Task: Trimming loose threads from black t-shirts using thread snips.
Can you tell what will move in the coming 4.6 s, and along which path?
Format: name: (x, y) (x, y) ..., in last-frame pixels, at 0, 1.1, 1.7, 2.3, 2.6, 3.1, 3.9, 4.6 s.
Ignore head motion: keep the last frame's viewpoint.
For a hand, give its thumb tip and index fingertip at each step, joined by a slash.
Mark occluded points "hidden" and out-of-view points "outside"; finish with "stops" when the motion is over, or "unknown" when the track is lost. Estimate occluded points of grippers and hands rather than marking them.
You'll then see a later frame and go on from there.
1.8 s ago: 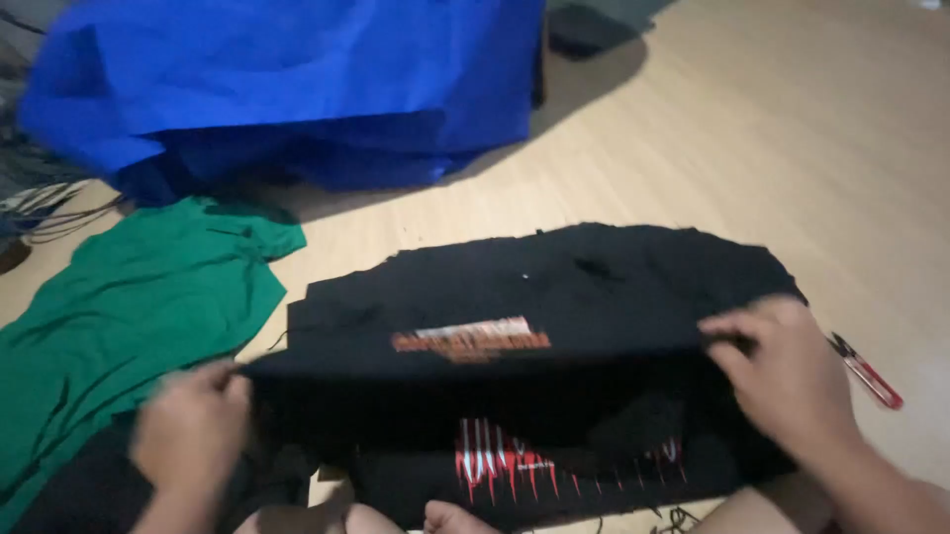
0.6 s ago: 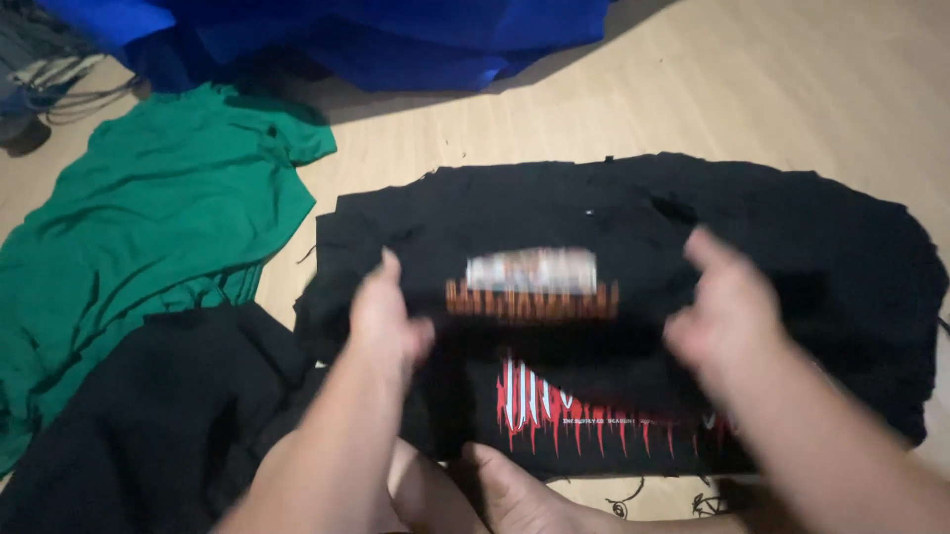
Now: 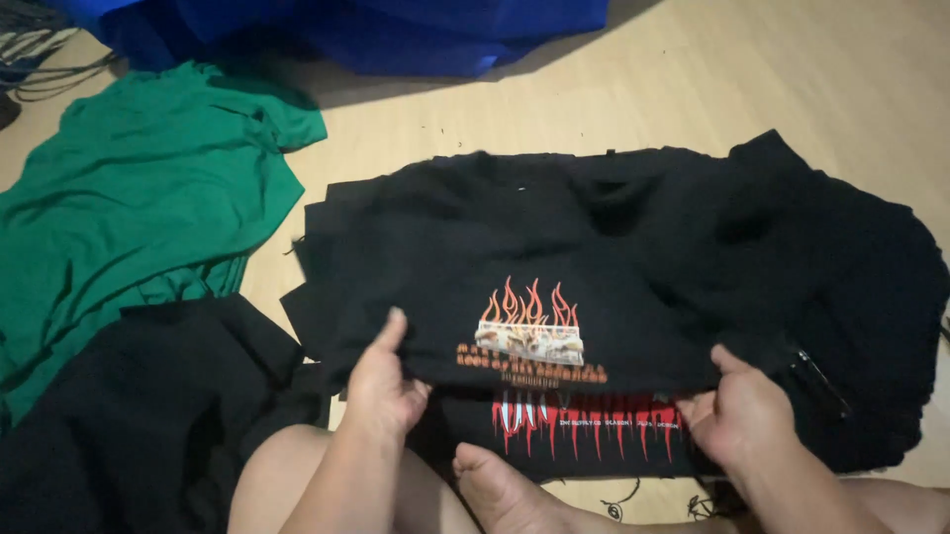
black t-shirt with burning money print: (531, 297) (522, 301) (528, 302) (515, 281) (499, 282) outside outside outside
left hand: (404, 309)/(412, 306) (291, 332)/(266, 368) (259, 342)/(267, 354) (308, 318)/(329, 299) (273, 306)/(321, 279) outside outside outside
right hand: (710, 349)/(694, 339) (751, 323)/(759, 330) (771, 344)/(763, 360) (694, 293)/(671, 286) (659, 265)/(627, 245) (169, 407)/(158, 378) outside/(4, 512) (177, 436)/(188, 428)

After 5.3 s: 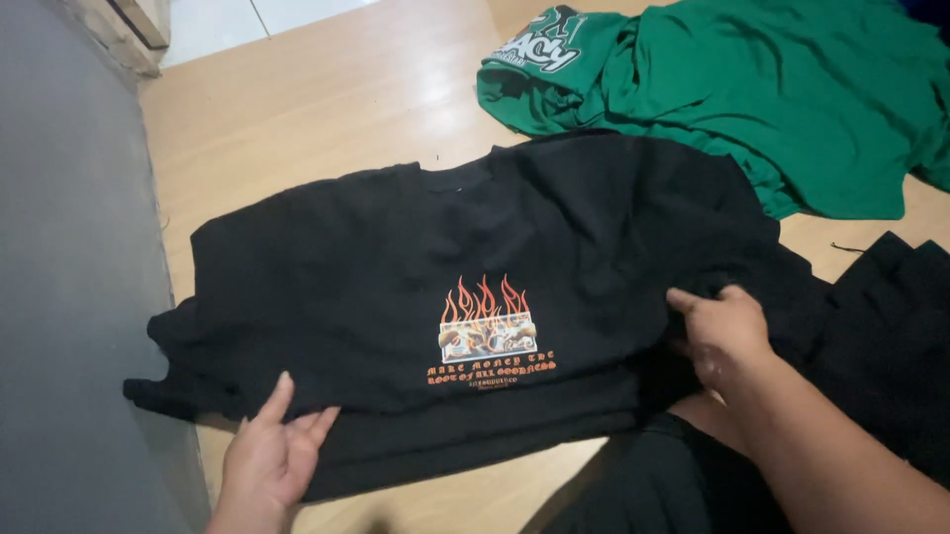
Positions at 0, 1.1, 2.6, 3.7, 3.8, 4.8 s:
black t-shirt with burning money print: (482, 294) (487, 306) (486, 312) (484, 334) (481, 338) (537, 201)
left hand: (280, 378)/(271, 384) (267, 351)/(251, 351) (427, 353)/(422, 373) (437, 366)/(429, 256) (437, 367)/(427, 262) outside
right hand: (668, 288)/(693, 290) (712, 290)/(740, 319) (606, 338)/(611, 337) (636, 190)/(617, 176) (625, 220)/(608, 189) outside

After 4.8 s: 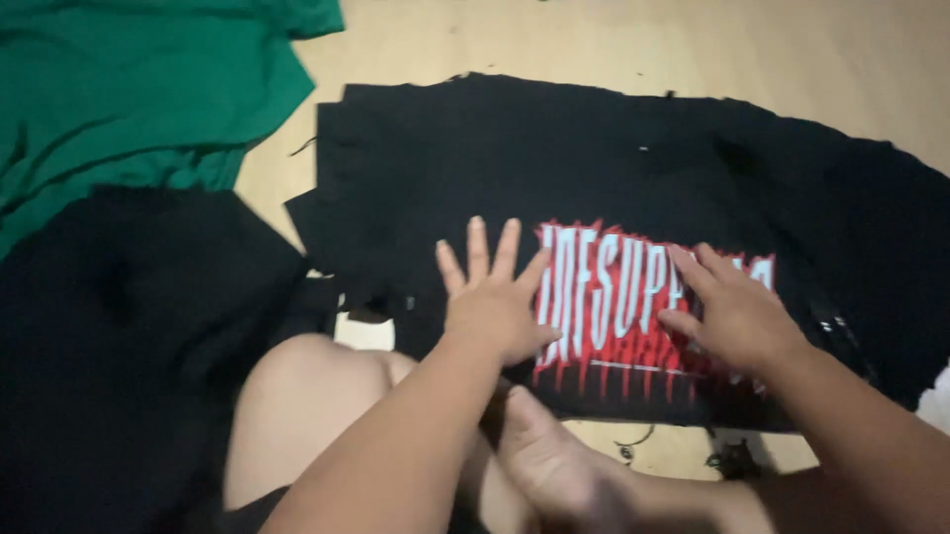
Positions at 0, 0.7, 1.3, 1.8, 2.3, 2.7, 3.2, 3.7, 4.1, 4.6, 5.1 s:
black t-shirt with red and white lettering: (638, 245) (638, 245) (638, 245) (638, 245) (638, 245) (638, 245) (638, 245) (638, 245) (727, 286) (758, 279) (767, 314)
black thread snips: (836, 332) (836, 332) (836, 332) (836, 332) (836, 332) (810, 393) (807, 306) hidden hidden hidden (817, 335)
left hand: (560, 334)/(548, 250) (683, 284)/(654, 166) (680, 310)/(686, 242) (651, 361)/(683, 303) (641, 381)/(668, 316) (642, 360)/(658, 286) (714, 280)/(707, 178) (735, 184)/(717, 131) (770, 176)/(708, 155) (709, 214)/(726, 188) (705, 363)/(716, 262)
right hand: (660, 314)/(671, 247) (850, 386)/(943, 362) (787, 389)/(836, 362) (815, 439)/(839, 450) (843, 486)/(794, 461) (829, 388)/(838, 380) (815, 253)/(805, 250) (782, 242)/(807, 207) (779, 244)/(801, 211) (779, 228)/(855, 168) (772, 336)/(766, 311)

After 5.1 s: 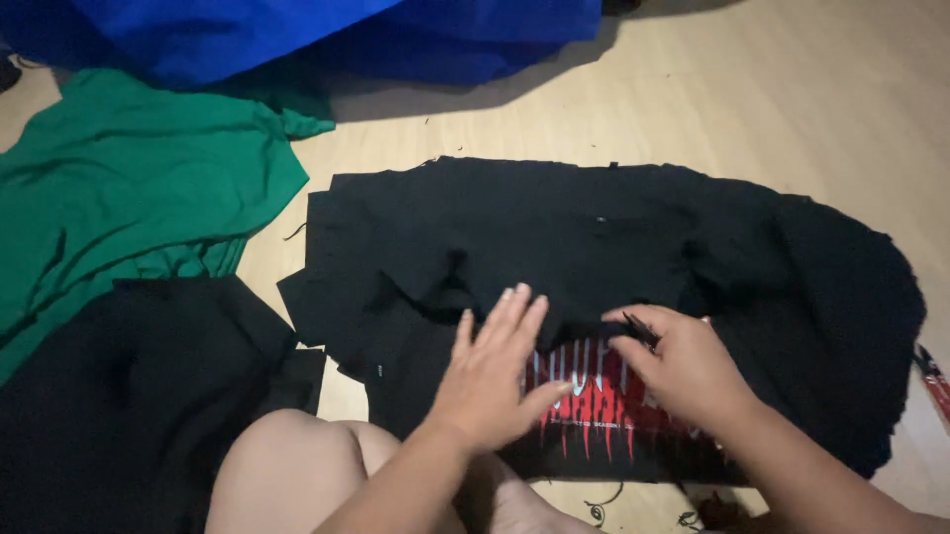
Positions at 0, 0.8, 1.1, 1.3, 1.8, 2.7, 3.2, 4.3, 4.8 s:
black t-shirt with red and white lettering: (601, 326) (588, 300) (576, 301) (577, 299) (596, 307) (609, 328) (616, 325) (607, 328) (598, 331)
black thread snips: (641, 329) (603, 304) (591, 296) (591, 306) (617, 271) (652, 331) (666, 350) (649, 286) hidden
left hand: (568, 389)/(544, 301) (360, 328)/(318, 363) (356, 305)/(326, 342) (374, 297)/(360, 335) (561, 284)/(519, 262) (621, 365)/(578, 382) (614, 366)/(589, 340) (589, 293)/(582, 261) (516, 247)/(534, 233)
right hand: (615, 341)/(606, 321) (590, 349)/(575, 337) (590, 316)/(569, 286) (587, 322)/(568, 301) (554, 263)/(568, 264) (592, 321)/(595, 329) (610, 337)/(612, 332) (601, 275)/(593, 273) (659, 188)/(613, 202)

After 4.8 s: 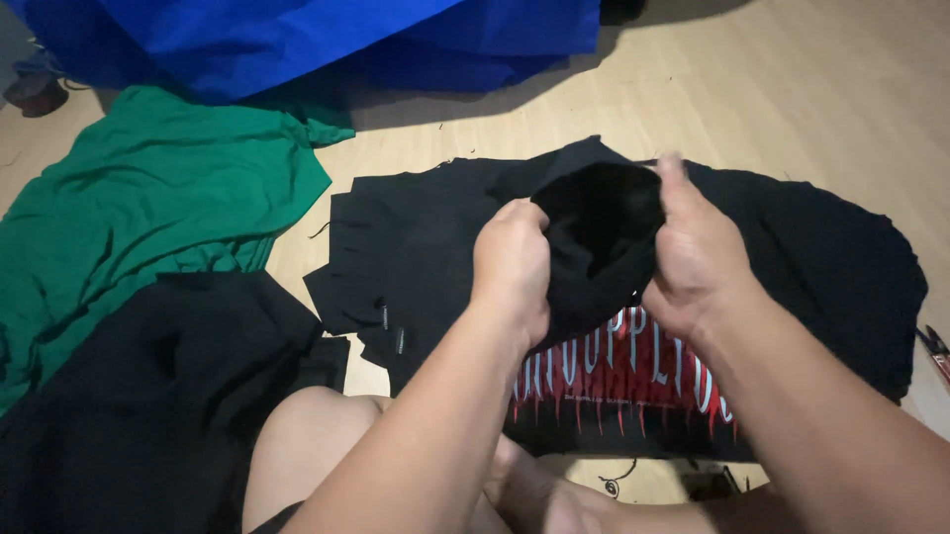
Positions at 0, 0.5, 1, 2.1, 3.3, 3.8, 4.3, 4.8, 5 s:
black t-shirt with red and white lettering: (616, 297) (613, 298) (602, 291) (615, 295) (599, 295) (600, 288) (592, 292) (605, 300) (613, 298)
black thread snips: hidden hidden hidden (691, 276) (630, 239) (625, 266) (619, 292) (685, 192) (710, 208)
left hand: (537, 226)/(554, 214) (541, 194)/(540, 195) (520, 163)/(531, 164) (517, 228)/(544, 220) (536, 193)/(564, 218) (479, 214)/(504, 214) (463, 227)/(479, 244) (588, 279)/(542, 288) (537, 211)/(548, 217)
right hand: (670, 161)/(627, 176) (659, 194)/(624, 201) (674, 149)/(594, 176) (655, 248)/(647, 264) (594, 231)/(592, 204) (599, 191)/(598, 219) (596, 187)/(569, 221) (628, 177)/(626, 176) (662, 192)/(667, 195)

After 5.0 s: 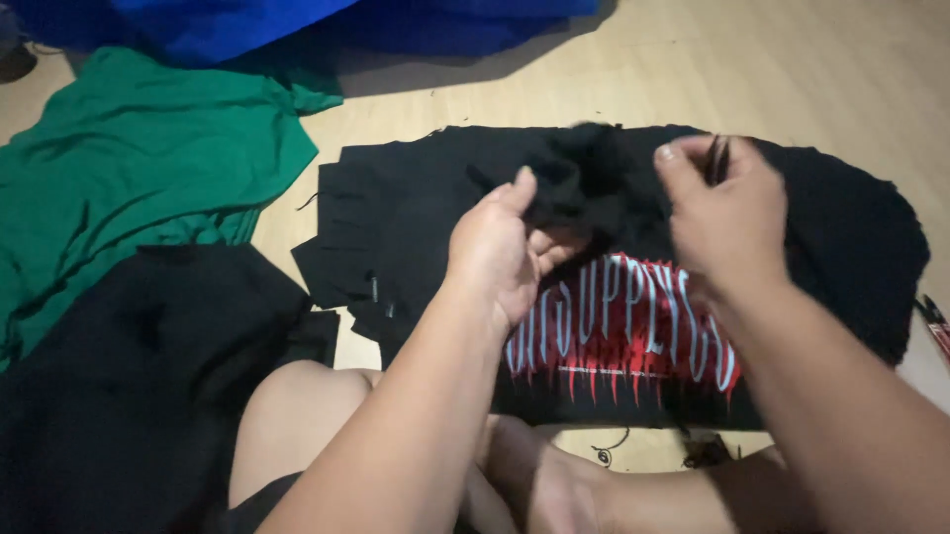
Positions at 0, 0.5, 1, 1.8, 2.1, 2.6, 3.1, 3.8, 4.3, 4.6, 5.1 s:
black thread snips: (715, 168) (682, 207) (702, 218) (646, 196) (655, 212) (649, 211) (642, 210) (610, 199) (621, 208) (619, 216) (616, 202)
left hand: (533, 172)/(544, 179) (544, 125)/(577, 136) (520, 132)/(529, 148) (583, 186)/(502, 160) (555, 161)/(552, 176) (564, 175)/(527, 201) (573, 186)/(533, 202) (576, 189)/(522, 212) (585, 202)/(541, 203) (571, 170)/(545, 198) (590, 183)/(561, 204)
right hand: (665, 150)/(670, 154) (629, 199)/(643, 187) (654, 221)/(662, 211) (637, 213)/(612, 203) (643, 236)/(633, 190) (649, 211)/(639, 180) (627, 211)/(625, 197) (626, 209)/(614, 217) (636, 221)/(625, 231) (633, 228)/(628, 230) (637, 213)/(634, 215)

